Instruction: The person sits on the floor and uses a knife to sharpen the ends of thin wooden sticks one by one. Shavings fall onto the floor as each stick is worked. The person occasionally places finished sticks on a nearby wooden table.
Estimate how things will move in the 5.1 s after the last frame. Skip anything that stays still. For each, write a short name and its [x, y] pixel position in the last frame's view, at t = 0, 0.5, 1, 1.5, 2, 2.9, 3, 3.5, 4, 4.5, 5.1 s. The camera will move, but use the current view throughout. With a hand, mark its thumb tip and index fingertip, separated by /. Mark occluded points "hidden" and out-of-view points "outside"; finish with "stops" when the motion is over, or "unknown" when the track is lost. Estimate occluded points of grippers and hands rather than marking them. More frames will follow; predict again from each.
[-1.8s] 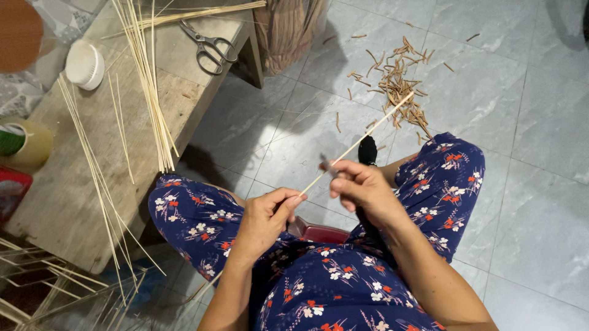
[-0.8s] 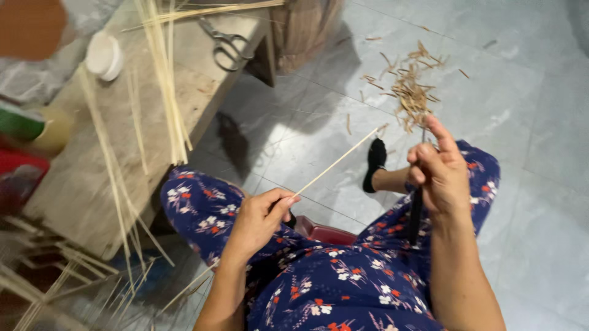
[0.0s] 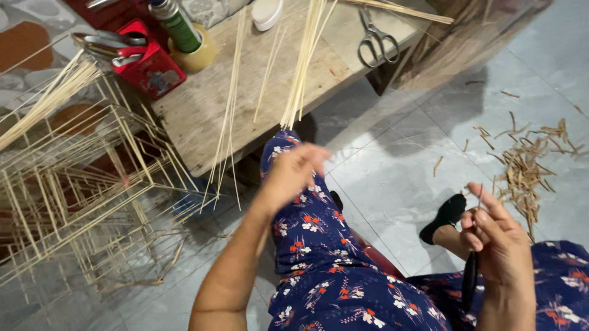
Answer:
black-handled knife: [475, 246] [450, 246] [428, 245] [424, 246] [424, 250] [449, 247] [453, 246] [555, 263] [568, 272] [501, 259] [451, 246]
thin wooden stick: [354, 129] [235, 96] hidden hidden hidden hidden hidden hidden hidden hidden hidden
thin wooden stick: hidden hidden hidden hidden [319, 19] [490, 144] [492, 184] [527, 205] [552, 208] [437, 124] [435, 114]
left hand: [314, 162]/[326, 158] [227, 97]/[226, 94] [307, 82]/[301, 76] [304, 88]/[299, 86] [315, 88]/[313, 80] [384, 189]/[390, 185] [387, 200]/[393, 197] [369, 192]/[373, 192] [360, 186]/[361, 187] [362, 162]/[366, 165] [394, 171]/[399, 170]
right hand: [479, 214]/[472, 191] [448, 209]/[437, 197] [422, 210]/[411, 201] [418, 210]/[407, 202] [417, 214]/[405, 206] [445, 215]/[447, 188] [449, 215]/[450, 187] [582, 224]/[575, 202] outside [532, 221]/[519, 203] [449, 214]/[438, 199]

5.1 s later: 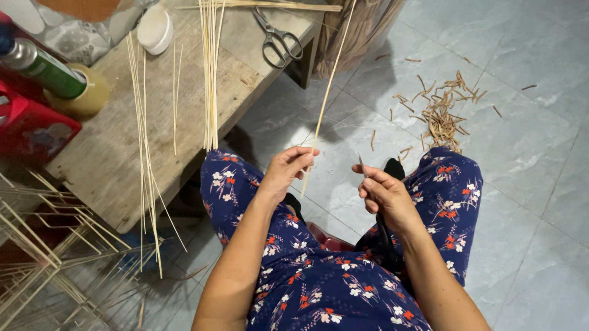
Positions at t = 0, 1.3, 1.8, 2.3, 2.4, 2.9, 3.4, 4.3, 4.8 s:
black-handled knife: [376, 207] [385, 208] [378, 212] [376, 216] [376, 217] [374, 233] [371, 242] [414, 247] [403, 246]
thin wooden stick: [328, 94] [152, 132] hidden hidden hidden hidden hidden hidden hidden
thin wooden stick: hidden hidden hidden hidden hidden [203, 58] [338, 104] [341, 195] [371, 207]
left hand: [311, 156]/[316, 154] [161, 184]/[159, 183] [192, 136]/[188, 132] [205, 119]/[203, 121] [204, 120]/[204, 121] [204, 119]/[203, 111] [326, 199]/[340, 177] [344, 189]/[341, 160] [370, 208]/[379, 184]
right hand: [365, 179]/[355, 169] [374, 178]/[365, 166] [365, 184]/[356, 173] [362, 188]/[353, 177] [362, 187]/[353, 177] [355, 209]/[345, 197] [353, 227]/[345, 214] [405, 214]/[386, 192] [405, 222]/[380, 183]

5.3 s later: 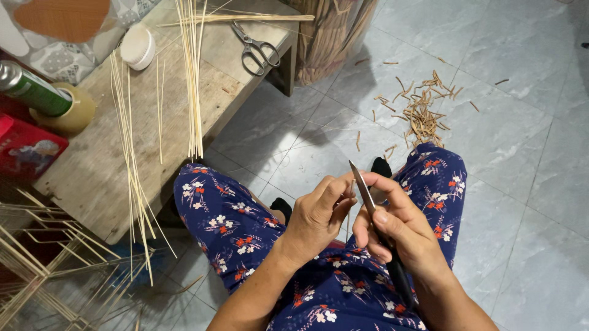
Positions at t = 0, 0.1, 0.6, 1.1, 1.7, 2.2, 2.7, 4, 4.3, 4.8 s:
black-handled knife: [381, 230] [382, 230] [379, 231] [382, 227] [373, 226] [365, 207] [359, 204] [378, 184] [406, 177] [452, 166]
thin wooden stick: [351, 198] [351, 198] [351, 192] [358, 186] [354, 186] [340, 182] [375, 125] [363, 167] [365, 176] [344, 188]
left hand: [353, 201]/[357, 174] [353, 201]/[357, 176] [351, 198]/[356, 175] [348, 192]/[363, 167] [348, 183]/[335, 151] [341, 219]/[336, 207] [323, 206]/[322, 186] [335, 213]/[343, 195] [326, 216]/[338, 211] [300, 234]/[313, 228]
right hand: [380, 208]/[360, 179] [380, 208]/[360, 178] [375, 208]/[358, 178] [379, 204]/[365, 174] [366, 199]/[354, 175] [352, 187]/[348, 160] [345, 200]/[351, 169] [366, 181]/[369, 159] [395, 164]/[397, 144] [445, 143]/[448, 125]

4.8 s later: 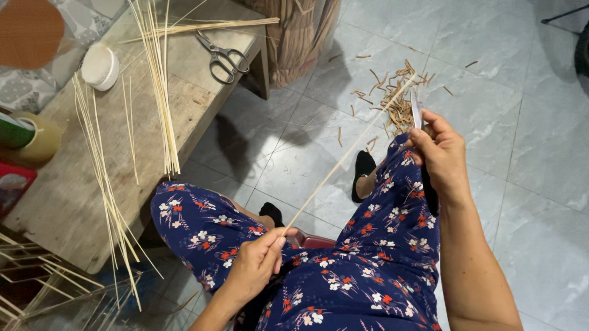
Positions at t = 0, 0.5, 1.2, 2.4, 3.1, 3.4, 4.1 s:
black-handled knife: [424, 152] [363, 186] [363, 187] [365, 171] [385, 181] [340, 199] [337, 203]
thin wooden stick: [322, 186] [320, 195] [329, 196] [290, 184] [273, 178] [281, 166] [300, 195]
thin split wooden sliver: hidden hidden [309, 199] hidden [290, 184] [302, 176] hidden
left hand: [283, 237]/[296, 229] [299, 228]/[314, 224] [295, 224]/[308, 219] [277, 220]/[286, 222] [272, 208]/[281, 203] [289, 187]/[292, 180] [305, 200]/[309, 198]
right hand: [415, 130]/[416, 111] [344, 172]/[334, 166] [344, 171]/[339, 177] [349, 161]/[342, 137] [380, 142]/[371, 140] [324, 185]/[315, 181] [324, 180]/[314, 181]

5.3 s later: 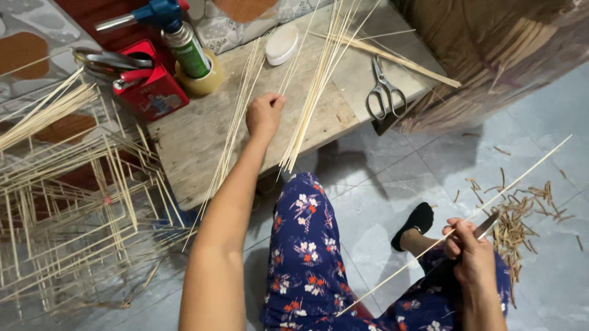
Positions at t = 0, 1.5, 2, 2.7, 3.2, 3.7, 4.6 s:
black-handled knife: [456, 256] [442, 233] [443, 237] [458, 265] [524, 329] outside outside
thin wooden stick: [456, 230] [438, 214] [437, 216] [439, 282] [506, 298] [389, 222] outside
thin split wooden sliver: [293, 66] [290, 120] stops
left hand: [284, 99]/[280, 96] [191, 14]/[183, 1] [229, 41]/[214, 11] outside [360, 255]/[370, 248] [321, 220]/[322, 205] outside
right hand: [463, 222]/[452, 222] [441, 211]/[431, 214] [443, 210]/[433, 212] [468, 240]/[456, 237] [547, 302]/[529, 294] [517, 306]/[502, 289] [465, 317]/[456, 292]

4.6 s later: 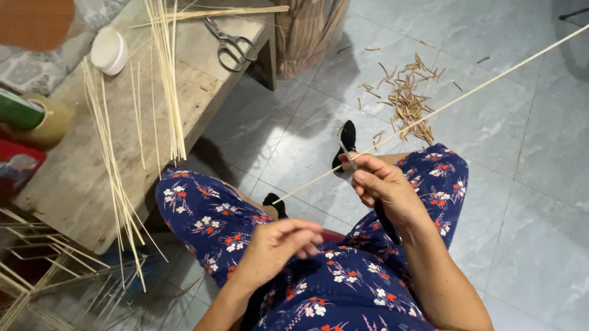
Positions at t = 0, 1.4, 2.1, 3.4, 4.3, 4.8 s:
black-handled knife: [370, 193] [360, 200] [354, 203] [357, 200] [375, 190] [413, 173]
thin wooden stick: [428, 117] [368, 148] [352, 162] [329, 188] [307, 209] [285, 220]
left hand: [307, 233]/[317, 228] [304, 224]/[312, 217] [315, 204]/[325, 201] [307, 215]/[316, 208] [293, 225]/[302, 218] [276, 230]/[284, 224]
right hand: [356, 173]/[346, 161] [344, 186]/[340, 179] [336, 192]/[331, 184] [341, 184]/[338, 180] [359, 171]/[355, 164] [407, 144]/[402, 128]

